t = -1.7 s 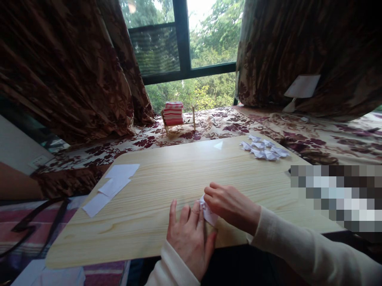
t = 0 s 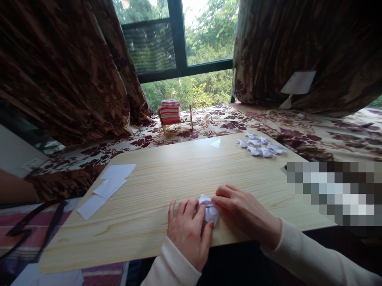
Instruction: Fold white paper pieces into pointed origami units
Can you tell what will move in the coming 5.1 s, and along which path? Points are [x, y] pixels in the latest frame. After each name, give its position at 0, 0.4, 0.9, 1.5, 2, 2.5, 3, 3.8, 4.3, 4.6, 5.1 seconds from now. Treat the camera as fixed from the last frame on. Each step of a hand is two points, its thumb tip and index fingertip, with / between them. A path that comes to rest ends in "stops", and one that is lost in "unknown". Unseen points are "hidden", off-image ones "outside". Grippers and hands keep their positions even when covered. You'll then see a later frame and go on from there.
small folded white paper square: [209, 211] [209, 210] [210, 210] [210, 211] [208, 210] [210, 211] [208, 212] [210, 214] [206, 221] [207, 226] [194, 180]
left hand: [208, 221]/[208, 207] [208, 221]/[208, 206] [206, 221]/[209, 205] [208, 222]/[207, 203] [202, 222]/[205, 211] [206, 216]/[207, 203] [203, 219]/[205, 208] [200, 220]/[205, 214] [197, 209]/[200, 208] [195, 214]/[196, 216] [188, 177]/[182, 181]
right hand: [217, 205]/[215, 209] [217, 205]/[212, 209] [216, 205]/[211, 209] [213, 208]/[207, 207] [213, 206]/[207, 207] [214, 207]/[209, 209] [214, 210]/[208, 207] [228, 210]/[220, 204] [222, 221]/[214, 205] [218, 225]/[217, 217] [202, 177]/[199, 178]

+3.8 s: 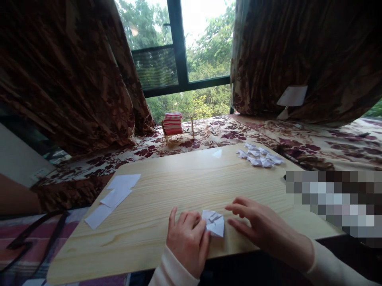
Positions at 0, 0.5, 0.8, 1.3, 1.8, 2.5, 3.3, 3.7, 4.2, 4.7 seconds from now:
small folded white paper square: [214, 222] [210, 230] [211, 234] [197, 189] [190, 170] [188, 170] [189, 174] [188, 176] stops
left hand: [204, 228]/[208, 222] [201, 218]/[203, 217] [199, 223]/[200, 224] [192, 186]/[186, 190] [188, 166]/[190, 171] [186, 166]/[186, 166] [185, 167]/[189, 170] [183, 170]/[184, 168] stops
right hand: [230, 219]/[223, 212] [225, 230]/[217, 214] [221, 233]/[220, 225] [205, 186]/[202, 187] [193, 164]/[198, 175] [190, 168]/[194, 178] [188, 176]/[193, 182] [189, 173]/[193, 182] [193, 176]/[187, 170] [192, 174]/[188, 177]

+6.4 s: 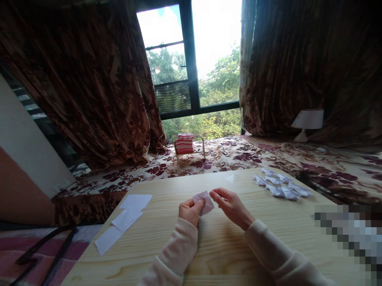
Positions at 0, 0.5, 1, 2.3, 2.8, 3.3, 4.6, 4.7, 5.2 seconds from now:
right hand: [210, 194]/[209, 199] [210, 196]/[211, 204] [210, 197]/[210, 198] [213, 201]/[208, 205] [212, 201]/[208, 206] [212, 202]/[208, 208] [207, 197]/[209, 204] [208, 196]/[211, 203] [212, 194]/[213, 200]

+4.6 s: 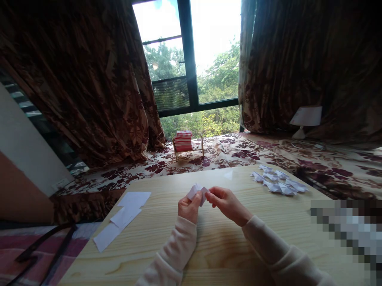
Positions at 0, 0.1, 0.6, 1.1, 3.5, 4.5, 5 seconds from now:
small folded white paper square: [198, 195] [199, 193] [206, 200] [207, 203] [203, 197] [205, 186] [205, 188]
left hand: [203, 191]/[202, 193] [202, 191]/[203, 193] [209, 197]/[209, 195] [208, 195]/[208, 195] unknown
right hand: [205, 193]/[207, 200] [206, 193]/[209, 200] [210, 191]/[211, 197] [209, 189]/[211, 201] [209, 197]/[208, 192] [210, 187]/[210, 184] [212, 190]/[211, 192]

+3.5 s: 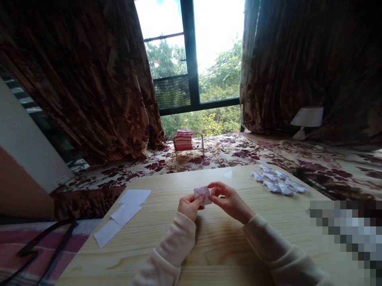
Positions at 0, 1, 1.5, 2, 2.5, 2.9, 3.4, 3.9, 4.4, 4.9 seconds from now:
small folded white paper square: [202, 195] [205, 185] [205, 187] [205, 186] [204, 185] [205, 188] [207, 190] [207, 189] [204, 187] [207, 189]
right hand: [209, 196]/[208, 190] [210, 186]/[210, 182] [212, 189]/[211, 191] [213, 187]/[207, 187] [214, 188]/[205, 186] [212, 188]/[210, 190] [212, 185]/[212, 190] [215, 184]/[214, 184] [213, 191]/[208, 186] [213, 187]/[212, 190]

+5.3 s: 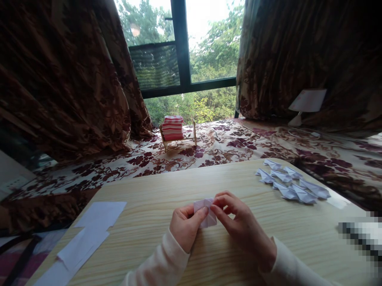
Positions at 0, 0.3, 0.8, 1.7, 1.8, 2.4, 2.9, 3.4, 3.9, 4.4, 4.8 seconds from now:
small folded white paper square: [205, 213] [203, 212] [204, 214] [212, 225] [213, 226] [214, 222] [219, 215] [212, 221] [206, 219] stops
left hand: [213, 208]/[213, 207] [213, 209]/[212, 210] [214, 211]/[212, 209] [223, 220]/[222, 223] [223, 219]/[224, 224] [222, 217]/[223, 218] [212, 207]/[212, 234] [219, 214]/[220, 226] [211, 210]/[213, 215] [217, 214]/[215, 221] [216, 214]/[214, 222]
right hand: [212, 206]/[213, 211] [211, 205]/[211, 210] [210, 205]/[211, 215] [211, 205]/[220, 220] [209, 209]/[216, 220] [215, 206]/[218, 216] [219, 197]/[223, 211] [215, 202]/[220, 218] [216, 214]/[214, 216] [217, 217]/[215, 219] [218, 218]/[214, 223]

